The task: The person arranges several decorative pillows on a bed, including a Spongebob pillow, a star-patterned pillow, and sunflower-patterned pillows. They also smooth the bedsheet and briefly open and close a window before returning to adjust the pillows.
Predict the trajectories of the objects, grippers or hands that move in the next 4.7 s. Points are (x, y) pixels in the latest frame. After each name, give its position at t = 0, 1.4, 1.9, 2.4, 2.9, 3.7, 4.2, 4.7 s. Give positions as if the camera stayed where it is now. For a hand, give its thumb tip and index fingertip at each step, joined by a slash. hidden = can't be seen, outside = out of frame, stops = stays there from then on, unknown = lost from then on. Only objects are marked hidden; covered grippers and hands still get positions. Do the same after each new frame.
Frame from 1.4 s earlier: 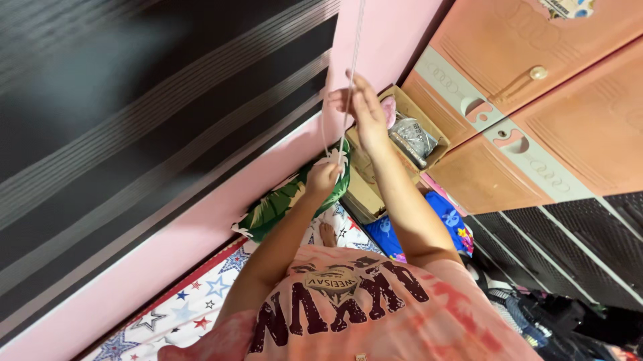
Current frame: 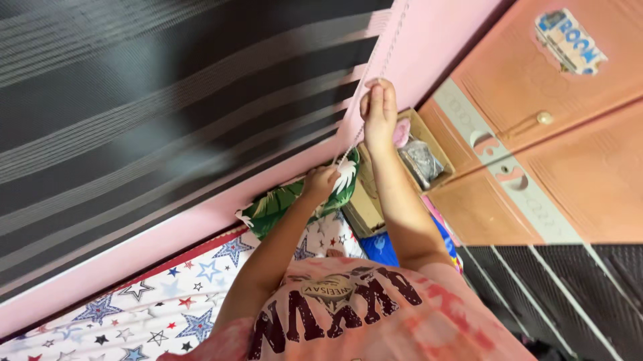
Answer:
white beaded blind cord: (375, 98) (366, 121) (366, 121) (366, 121) hidden hidden hidden hidden
green tropical leaf pillow: (289, 201) (289, 201) (295, 201) (273, 229) (140, 346) outside outside outside
left hand: (338, 174)/(337, 171) (273, 261)/(267, 257) (264, 250)/(260, 247) (243, 289)/(238, 290) outside outside outside outside
right hand: (379, 87)/(369, 84) (280, 230)/(271, 221) (271, 212)/(262, 191) (258, 236)/(248, 225) (197, 308)/(183, 306) outside outside outside

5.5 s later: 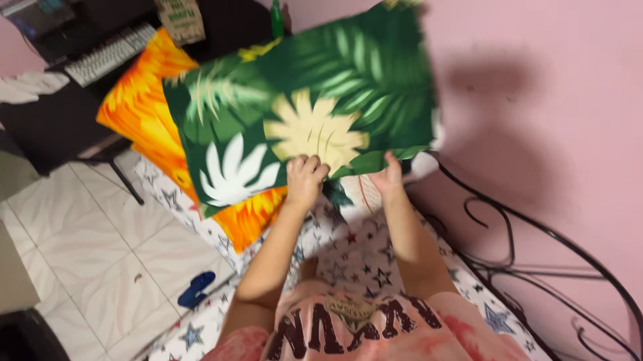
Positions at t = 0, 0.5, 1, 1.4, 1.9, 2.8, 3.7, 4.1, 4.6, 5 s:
green tropical leaf pillow: (306, 112) (286, 133) (277, 118) (277, 118) hidden hidden hidden hidden hidden hidden
white star-patterned bedsheet: (347, 256) (347, 256) (347, 256) (347, 256) (347, 256) (347, 256) (347, 256) (347, 256) (347, 256) (458, 319)
left hand: (322, 173)/(325, 170) (317, 177)/(317, 171) (395, 212)/(401, 199) (470, 317)/(484, 308) outside outside outside outside outside/(526, 360) outside
right hand: (390, 147)/(377, 139) (363, 162)/(359, 161) (435, 238)/(432, 234) (502, 352)/(500, 347) outside outside outside outside outside outside

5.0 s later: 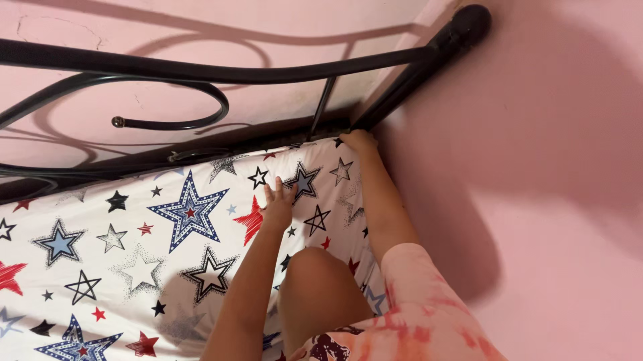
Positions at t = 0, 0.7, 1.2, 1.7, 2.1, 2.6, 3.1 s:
white star-patterned bedsheet: (171, 256) (112, 276) outside outside outside outside hidden
left hand: (279, 211)/(296, 183) (264, 169)/(265, 167) (143, 218)/(156, 214) outside outside outside unknown
right hand: (340, 137)/(351, 135) (273, 207)/(271, 198) (164, 244)/(171, 247) outside outside outside outside

